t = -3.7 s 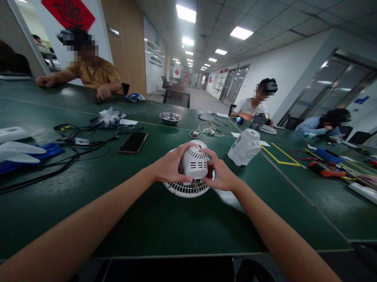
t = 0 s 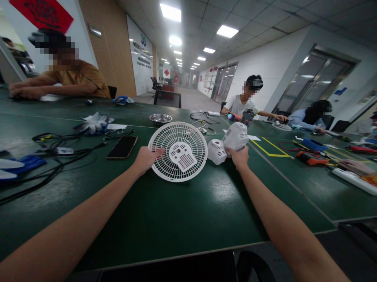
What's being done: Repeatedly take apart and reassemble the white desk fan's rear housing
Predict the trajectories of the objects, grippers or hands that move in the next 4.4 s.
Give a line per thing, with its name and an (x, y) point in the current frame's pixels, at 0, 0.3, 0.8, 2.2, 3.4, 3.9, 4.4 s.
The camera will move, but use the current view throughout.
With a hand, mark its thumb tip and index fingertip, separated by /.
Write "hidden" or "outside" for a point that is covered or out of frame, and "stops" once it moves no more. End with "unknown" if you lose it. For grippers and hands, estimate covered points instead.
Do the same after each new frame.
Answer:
round white fan grille with motor: (178, 152) (178, 151) (179, 151) (179, 151) (179, 152) (183, 154) (186, 154)
small white vented motor cover: (217, 151) (217, 151) hidden (227, 127) (204, 145) stops
large white plastic fan housing: (236, 137) (240, 128) (225, 136) (239, 145) stops
right hand: (228, 148)/(241, 145) (231, 140)/(246, 137) (222, 144)/(235, 140) (227, 141)/(242, 130) (197, 155)/(194, 156) (197, 157)/(194, 157) unknown

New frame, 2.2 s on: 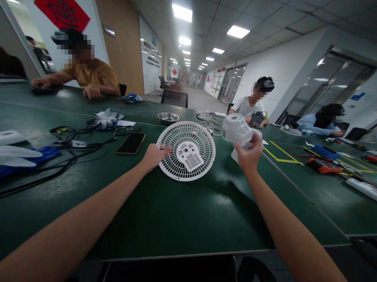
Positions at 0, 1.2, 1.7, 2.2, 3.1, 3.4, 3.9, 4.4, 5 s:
round white fan grille with motor: (186, 151) (186, 151) (192, 153) (194, 154) (184, 170) (184, 170) (184, 170) (182, 175) (182, 175)
small white vented motor cover: (236, 129) (214, 146) (214, 146) (214, 146) (214, 146) (212, 147) (212, 148) (202, 143) (195, 156)
left hand: (172, 148)/(171, 149) (172, 148)/(171, 149) (174, 146)/(172, 150) (176, 148)/(175, 152) (172, 150)/(175, 152) (173, 150)/(176, 153) (172, 149)/(172, 150) (177, 144)/(181, 142) (187, 166)/(186, 153)
right hand: (235, 143)/(251, 133) (204, 156)/(201, 157) (204, 158)/(201, 157) unknown

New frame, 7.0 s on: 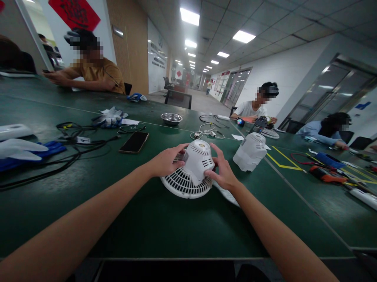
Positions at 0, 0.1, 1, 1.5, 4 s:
round white fan grille with motor: (187, 176) (187, 176) (187, 176) (187, 176) (198, 158)
small white vented motor cover: (198, 161) (198, 161) (198, 161) (198, 162) (227, 147)
left hand: (186, 165)/(191, 146) (187, 168)/(192, 142) (193, 179)/(196, 143) (194, 179)/(197, 144) (182, 151)/(180, 153)
right hand: (203, 172)/(210, 145) (203, 173)/(209, 145) (204, 178)/(205, 150) (205, 178)/(204, 150) (224, 154)/(234, 143)

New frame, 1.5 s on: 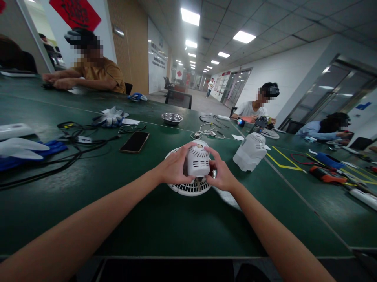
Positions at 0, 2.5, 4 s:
round white fan grille with motor: (188, 176) (198, 158) (193, 156)
small white vented motor cover: (198, 161) (227, 147) (226, 156)
left hand: (194, 178)/(197, 144) (182, 151)/(180, 152) (178, 151)/(176, 151)
right hand: (205, 178)/(204, 149) (224, 153)/(234, 143) (242, 153)/(258, 151)

